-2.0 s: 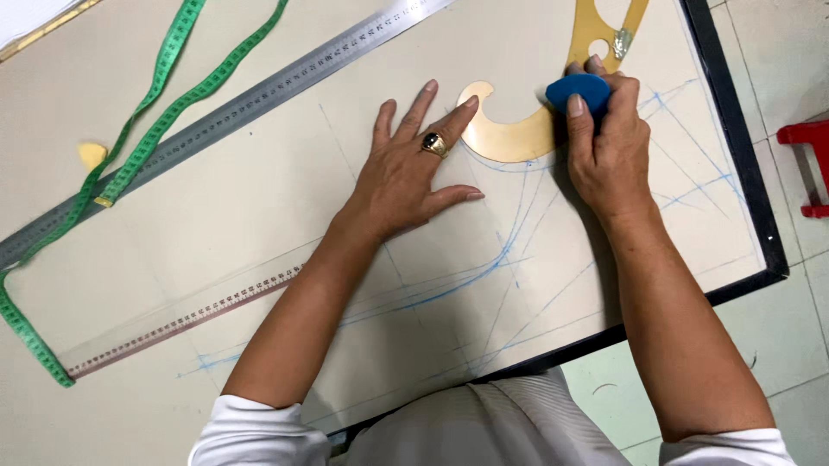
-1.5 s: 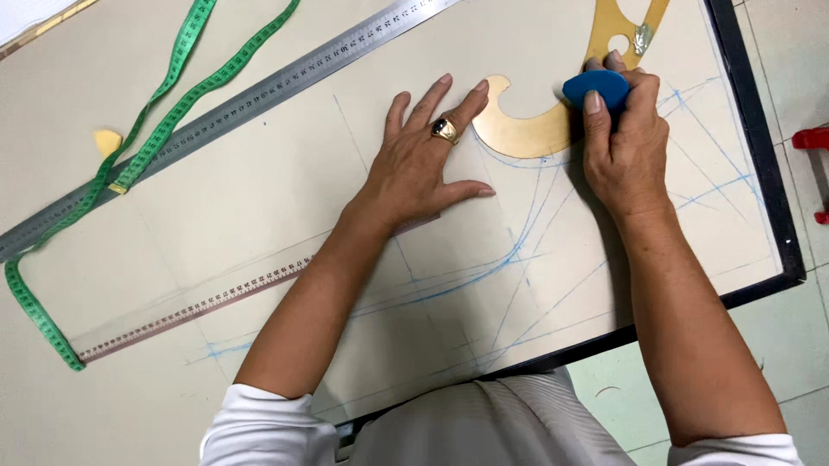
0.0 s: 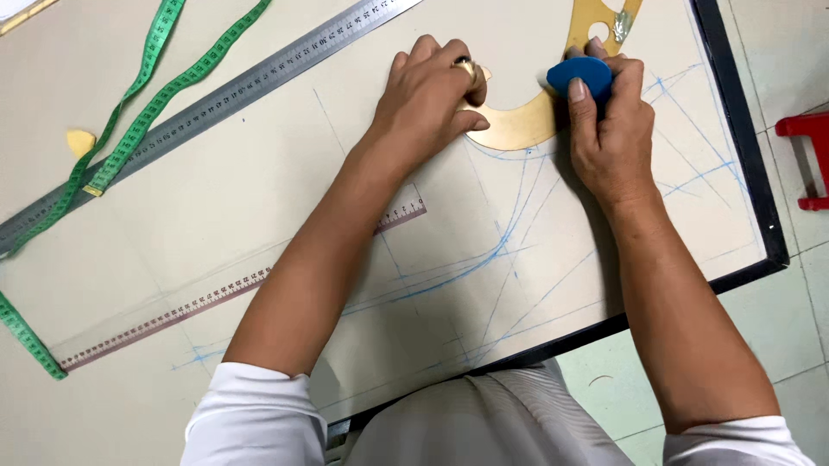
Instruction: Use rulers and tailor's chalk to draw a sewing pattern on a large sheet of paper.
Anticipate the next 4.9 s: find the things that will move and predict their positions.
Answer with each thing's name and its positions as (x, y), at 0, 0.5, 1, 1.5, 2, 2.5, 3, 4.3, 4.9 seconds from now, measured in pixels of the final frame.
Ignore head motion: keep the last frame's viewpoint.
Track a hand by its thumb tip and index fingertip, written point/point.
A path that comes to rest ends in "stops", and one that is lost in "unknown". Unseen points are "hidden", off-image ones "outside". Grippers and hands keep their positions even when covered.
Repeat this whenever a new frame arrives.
yellow French curve ruler: (598, 18) (595, 20) (590, 21) (590, 21) (589, 21) (586, 20) (587, 18) outside outside
blue tailor's chalk: (579, 76) (552, 146) (540, 154) (506, 156) (473, 133) (511, 152) (604, 88) (573, 40) (701, 161)
left hand: (482, 126)/(469, 107) (480, 129)/(474, 106) (481, 129)/(475, 106) (484, 129)/(481, 99) (470, 112)/(478, 102) (454, 108)/(470, 102) (470, 114)/(473, 101) (490, 135)/(489, 122) (503, 90)/(477, 47)
right hand: (576, 83)/(594, 66) (548, 152)/(556, 138) (537, 156)/(545, 147) (502, 158)/(512, 152) (471, 139)/(490, 147) (509, 154)/(523, 146) (592, 91)/(619, 80) (575, 49)/(591, 42) (702, 168)/(697, 152)

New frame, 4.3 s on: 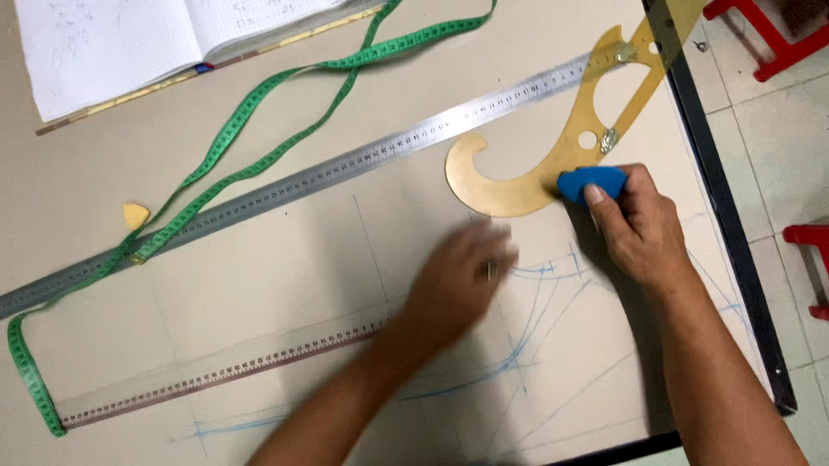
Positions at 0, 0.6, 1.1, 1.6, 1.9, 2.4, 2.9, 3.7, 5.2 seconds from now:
yellow French curve ruler: (591, 119) (590, 130) (555, 144) (407, 172) (343, 147) (276, 194) stops
blue tailor's chalk: (591, 184) (727, 338) (653, 456) outside outside outside outside (627, 382) outside
clear plastic ruler with pink edge: (253, 361) (253, 361) (253, 361) (253, 361) (253, 361) (253, 361) (253, 361) (253, 361) outside
left hand: (511, 264)/(511, 250) (524, 214)/(504, 174) (498, 234)/(492, 184) (330, 236)/(325, 198) (266, 213)/(264, 183) (355, 405)/(336, 406) outside outside outside
right hand: (593, 193)/(607, 186) (712, 327)/(706, 305) (637, 425)/(638, 415) (542, 457)/(550, 446) outside outside (458, 465)/(458, 450) (646, 363)/(627, 346) outside

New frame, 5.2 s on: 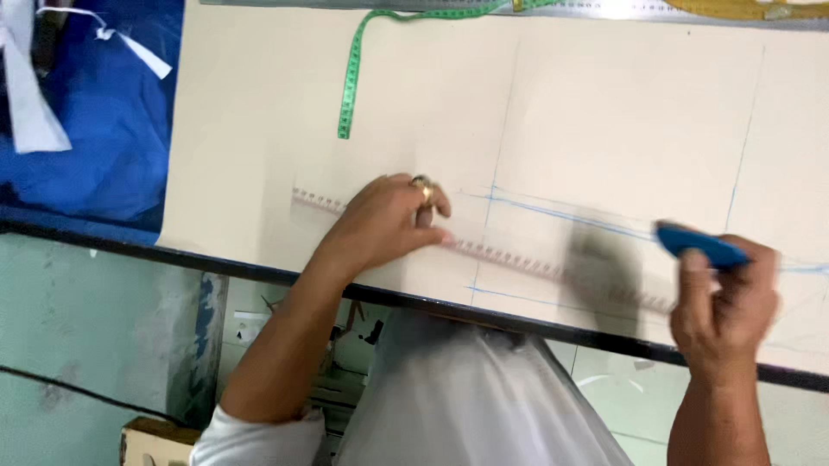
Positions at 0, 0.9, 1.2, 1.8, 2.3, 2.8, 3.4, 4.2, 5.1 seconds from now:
blue tailor's chalk: (700, 246) (573, 313) (615, 273) (715, 268) outside outside outside stops
clear plastic ruler with pink edge: (499, 250) (513, 174) (514, 139) (599, 316) (606, 200) (749, 182) (768, 152) (779, 156) (750, 190)
green measuring tape: (434, 14) (448, 4) (483, 93) stops
left hand: (450, 239)/(444, 218) (359, 64)/(364, 39) (422, 83)/(419, 80) (560, 332)/(539, 308) (636, 312)/(639, 303) (798, 267)/(780, 238) (801, 205)/(775, 185) (736, 338)/(730, 327) (794, 176)/(789, 193)
right hand: (690, 260)/(709, 248) (571, 316)/(566, 315) (610, 273)/(611, 269) (733, 278)/(732, 273) outside outside (749, 345)/(741, 326) (768, 301)/(766, 294) outside

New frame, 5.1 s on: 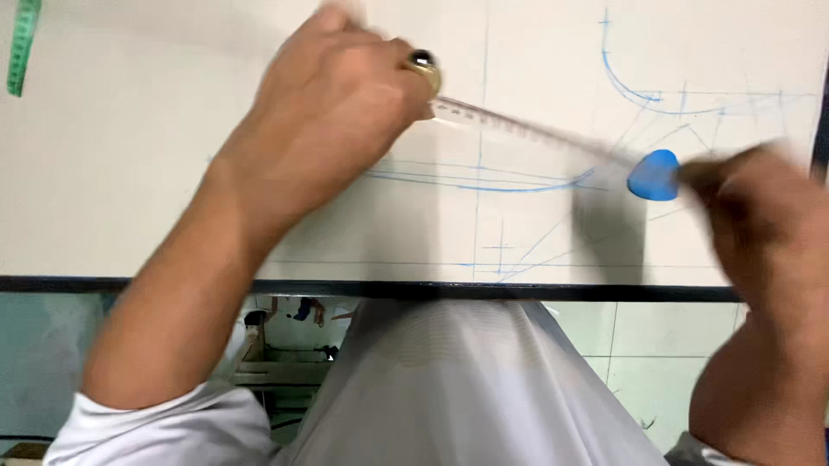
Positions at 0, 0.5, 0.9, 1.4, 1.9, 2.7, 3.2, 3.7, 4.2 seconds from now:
clear plastic ruler with pink edge: (473, 116) (518, 48) (519, 73) (518, 81) (517, 77) (518, 54) (523, 22) (526, 14) (525, 15)
left hand: (403, 98)/(387, 119) outside (478, 165)/(472, 124) (480, 274)/(480, 187) (488, 247)/(485, 201) (481, 211)/(493, 180) (485, 201)/(493, 175) (481, 90)/(491, 80) (482, 86)/(501, 69)
right hand: (697, 181)/(700, 200) (524, 250)/(525, 230) (510, 236)/(522, 235) (506, 239)/(516, 230) (504, 236)/(514, 229) (507, 216)/(516, 212) stops

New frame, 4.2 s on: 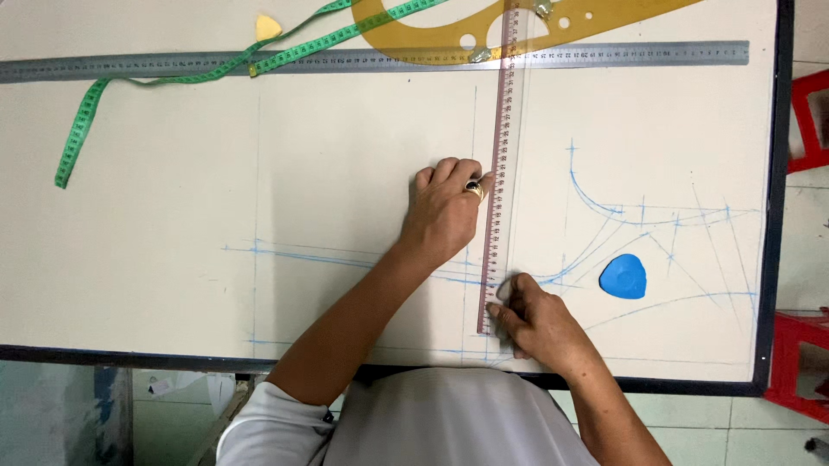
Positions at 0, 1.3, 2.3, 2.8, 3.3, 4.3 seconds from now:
blue tailor's chalk: (623, 277) (623, 277) (623, 278) (601, 204) (548, 140) (524, 260)
clear plastic ruler with pink edge: (508, 145) (508, 147) (525, 147) (525, 147) (553, 105) (552, 139)
left hand: (472, 199)/(488, 185) (477, 200)/(484, 179) (481, 189)/(489, 157) (484, 194)/(491, 154) (485, 195)/(492, 154) (436, 214)/(446, 203)
right hand: (497, 308)/(505, 303) (496, 309)/(505, 304) (597, 280)/(648, 264) (611, 192)/(602, 195) (543, 132)/(550, 138) (524, 270)/(539, 245)

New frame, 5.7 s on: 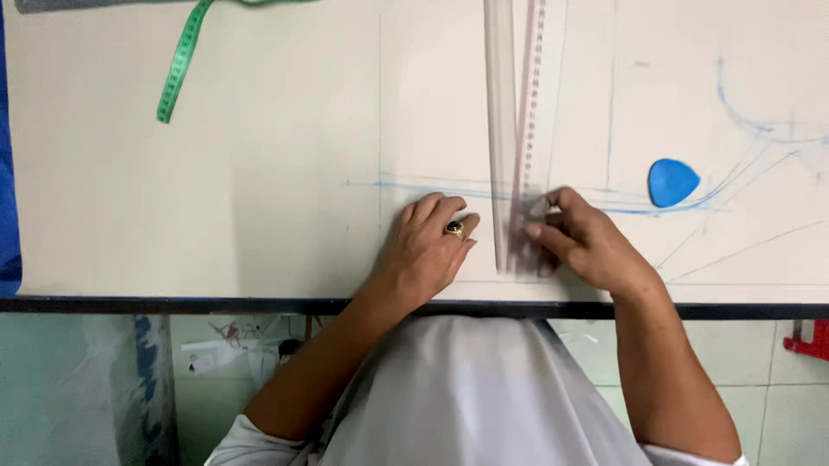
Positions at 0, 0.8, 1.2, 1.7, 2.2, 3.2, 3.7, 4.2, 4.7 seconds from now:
clear plastic ruler with pink edge: (541, 71) (517, 99) (517, 95) (517, 88) (516, 72) (518, 63) (518, 64) (522, 57) (537, 55)
left hand: (470, 242)/(474, 222) (486, 279)/(486, 233) (476, 245)/(493, 211) (480, 245)/(496, 211) (480, 229)/(496, 193) (481, 108)/(499, 85) (481, 104)/(498, 79) (478, 94)/(505, 57) (486, 93)/(504, 57)
right hand: (534, 228)/(533, 212) (511, 240)/(518, 228) (512, 239)/(519, 228) (512, 238)/(519, 230) (511, 221)/(518, 211) (512, 219)/(521, 216) (513, 219)/(520, 217) (517, 218)/(537, 225) (554, 217)/(578, 235)

